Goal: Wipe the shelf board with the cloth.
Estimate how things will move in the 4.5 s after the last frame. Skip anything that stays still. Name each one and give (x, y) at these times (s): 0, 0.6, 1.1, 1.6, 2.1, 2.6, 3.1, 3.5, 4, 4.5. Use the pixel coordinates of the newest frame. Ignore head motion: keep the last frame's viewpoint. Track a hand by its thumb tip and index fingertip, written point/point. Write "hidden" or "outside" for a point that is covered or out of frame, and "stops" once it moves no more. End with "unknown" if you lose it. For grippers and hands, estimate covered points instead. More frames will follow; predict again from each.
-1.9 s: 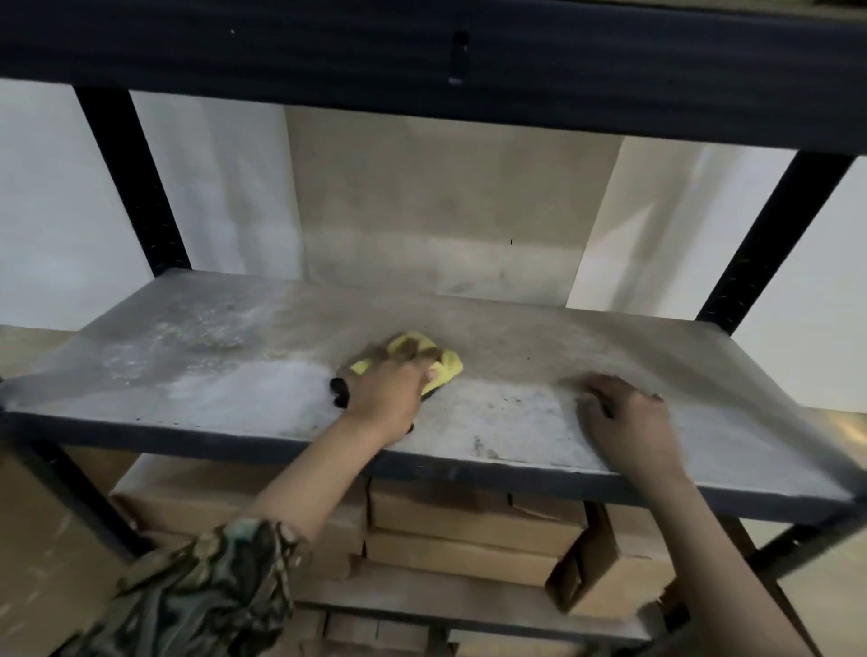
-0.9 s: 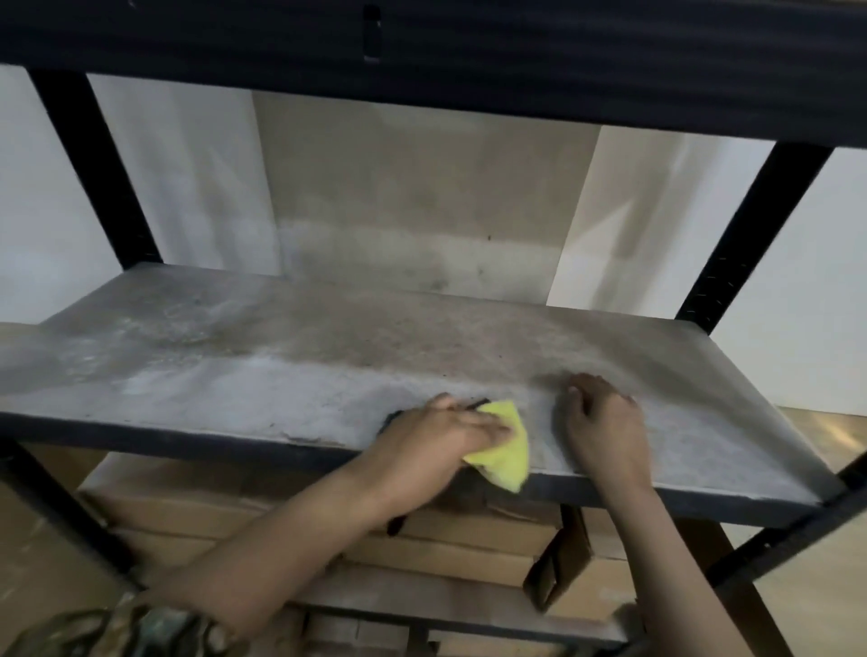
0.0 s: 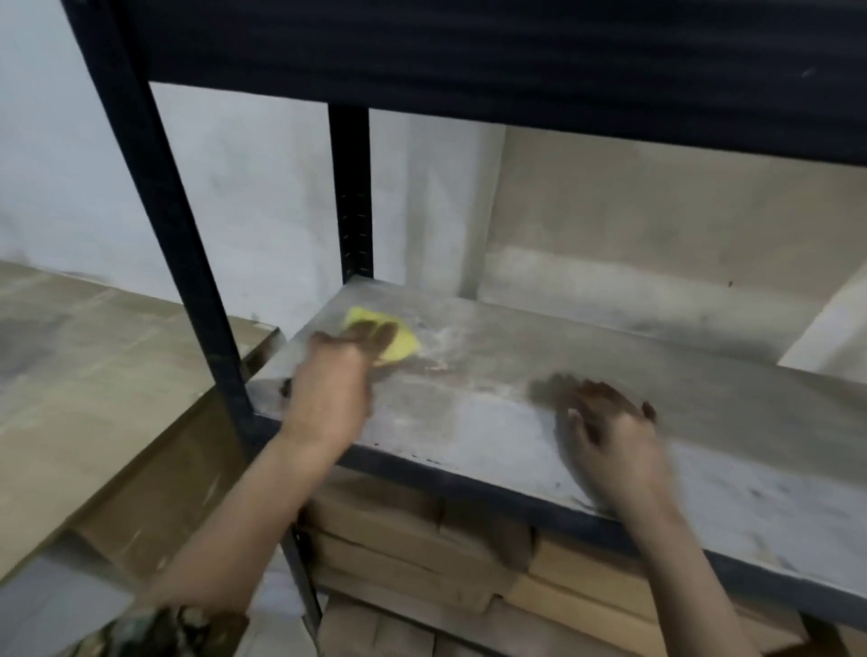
yellow cloth with black trim: (366, 345) (322, 339) (296, 335) (471, 387) (418, 328) (332, 311) (476, 371) (399, 312) (395, 314) (409, 326)
left hand: (346, 376)/(393, 323) (311, 352)/(329, 320) (280, 346)/(286, 331) (504, 402)/(516, 369) (414, 342)/(439, 311) (324, 315)/(338, 307) (494, 380)/(510, 354) (405, 317)/(407, 290) (418, 307)/(413, 296) (429, 313)/(432, 282)

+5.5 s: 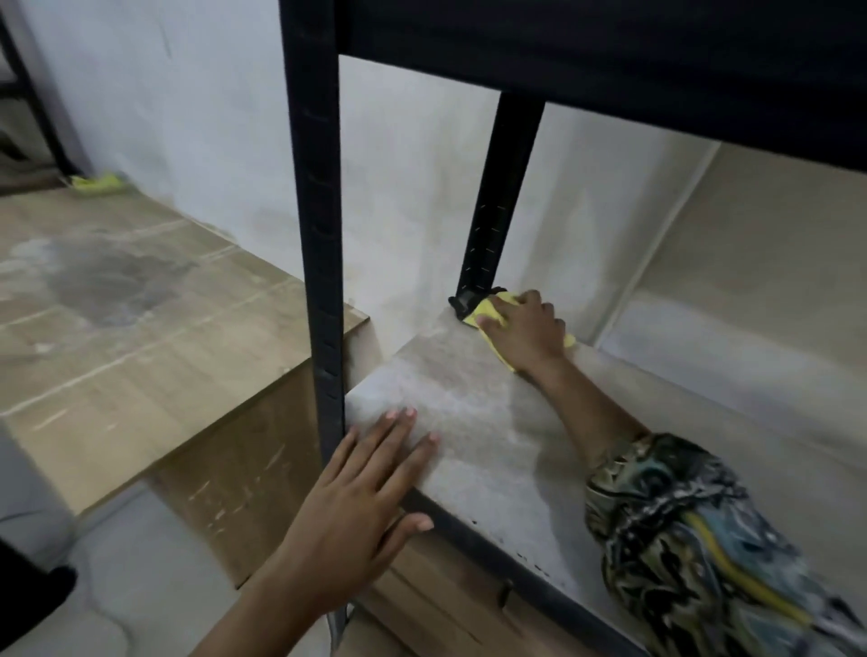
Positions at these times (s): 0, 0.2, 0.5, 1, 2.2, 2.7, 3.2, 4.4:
yellow cloth with black trim: (501, 317) (483, 319) (455, 335) (468, 330) (522, 474) (603, 364) (614, 543) (763, 444)
left hand: (431, 502)/(428, 431) (437, 504)/(428, 430) (437, 507)/(427, 428) (439, 509)/(431, 431) (434, 489)/(431, 430) (433, 489)/(431, 428) (433, 489)/(425, 429) (650, 550)/(628, 467)
right hand: (480, 319)/(491, 296) (467, 330)/(472, 301) (448, 335)/(437, 309) (471, 330)/(455, 308) (521, 497)/(493, 444) (596, 374)/(595, 342) (628, 568)/(589, 518) (765, 448)/(768, 412)

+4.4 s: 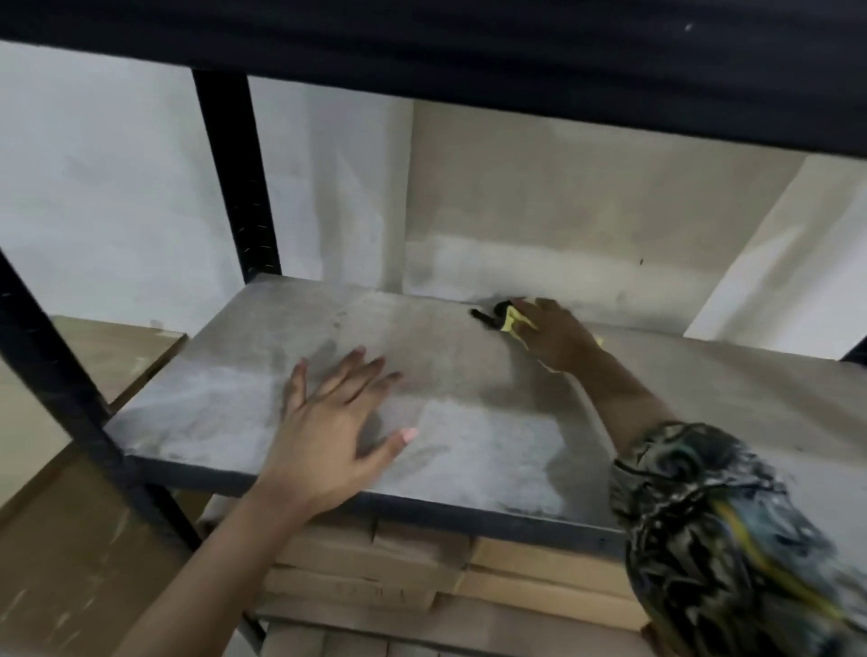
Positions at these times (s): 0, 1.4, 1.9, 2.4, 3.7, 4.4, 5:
yellow cloth with black trim: (519, 322) (568, 460) (774, 464) (749, 473) (605, 302) (603, 316) (782, 351)
left hand: (412, 423)/(403, 372) (417, 447)/(408, 405) (562, 450)/(523, 418) (572, 450)/(537, 415) (546, 455)/(539, 428) (560, 455)/(541, 414) (566, 457)/(541, 417)
right hand: (518, 325)/(517, 298) (578, 473)/(546, 422) (776, 454)/(763, 428) (745, 484)/(720, 444) (604, 308)/(591, 294) (607, 321)/(599, 308) (760, 348)/(763, 345)

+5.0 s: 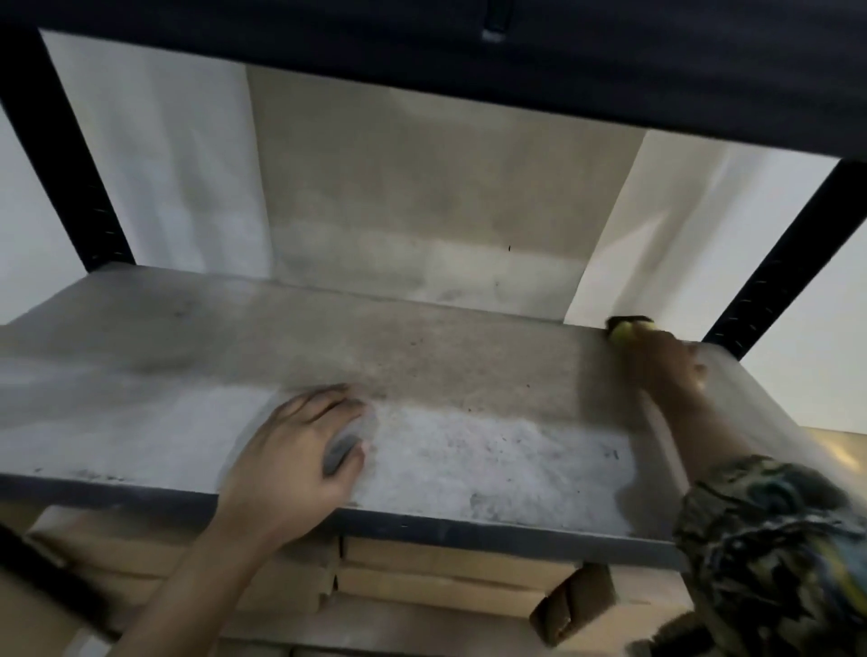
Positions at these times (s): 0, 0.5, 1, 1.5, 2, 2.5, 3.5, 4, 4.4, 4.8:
yellow cloth with black trim: (634, 333) (541, 442) (440, 455) (625, 440) (795, 413) (777, 400) (574, 341) (607, 330) (697, 340) (606, 331)
left hand: (365, 443)/(366, 404) (332, 441)/(361, 404) (328, 442)/(361, 407) (468, 425)/(459, 388) (543, 469)/(516, 438) (529, 463)/(511, 444) (516, 466)/(494, 426) (513, 463)/(492, 424) (516, 466)/(493, 425) (512, 466)/(489, 431)
right hand: (611, 330)/(622, 328) (536, 457)/(528, 422) (443, 510)/(423, 456) (645, 465)/(631, 421) (802, 441)/(789, 406) (782, 420)/(773, 394) (581, 356)/(570, 328) (609, 344)/(606, 331) (705, 361)/(700, 343) (614, 340)/(598, 327)

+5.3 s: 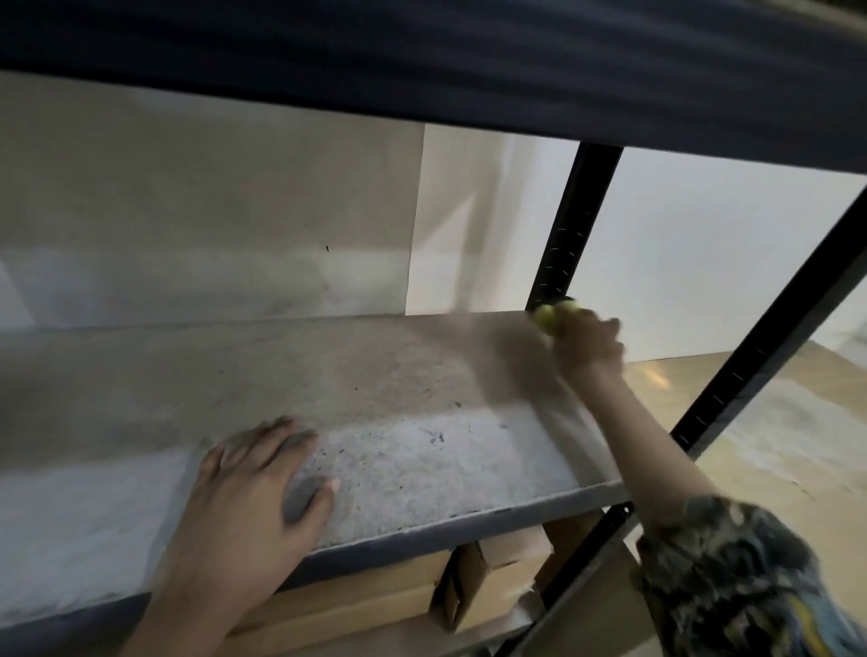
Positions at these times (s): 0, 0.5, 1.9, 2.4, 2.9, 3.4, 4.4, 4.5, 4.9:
yellow cloth with black trim: (559, 318) (608, 349) (343, 402) (143, 547) (142, 484) outside outside outside outside
left hand: (328, 484)/(312, 451) (327, 483)/(310, 448) (23, 560)/(79, 501) (91, 516)/(114, 447) (244, 488)/(222, 417) outside outside outside/(2, 506) outside
right hand: (562, 329)/(561, 315) (623, 380)/(604, 346) (314, 434)/(332, 385) (166, 456)/(168, 463) (296, 459)/(293, 447) (224, 475)/(232, 453) (135, 493)/(175, 441) (93, 493)/(154, 445) (148, 508)/(148, 462)

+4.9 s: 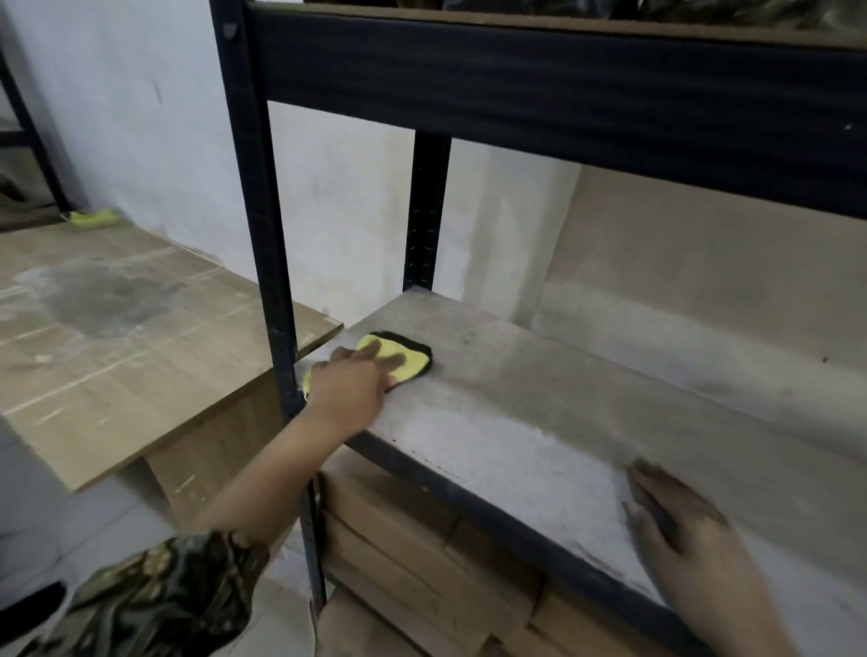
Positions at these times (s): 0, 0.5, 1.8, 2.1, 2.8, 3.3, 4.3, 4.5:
yellow cloth with black trim: (377, 363) (406, 400) (371, 314) (478, 403) (573, 445) (480, 335) (437, 377) (351, 335)
left hand: (386, 374)/(404, 351) (442, 426)/(445, 389) (378, 318)/(376, 307) (509, 426)/(530, 398) (606, 471)/(643, 443) (503, 341)/(514, 325) (461, 386)/(483, 364) (357, 331)/(376, 314)
right hand: (632, 523)/(633, 484) (634, 522)/(635, 486) (635, 507)/(633, 481) (630, 507)/(629, 482) (669, 510)/(671, 482) (657, 504)/(662, 473) (655, 508)/(658, 482) (656, 511)/(659, 481)

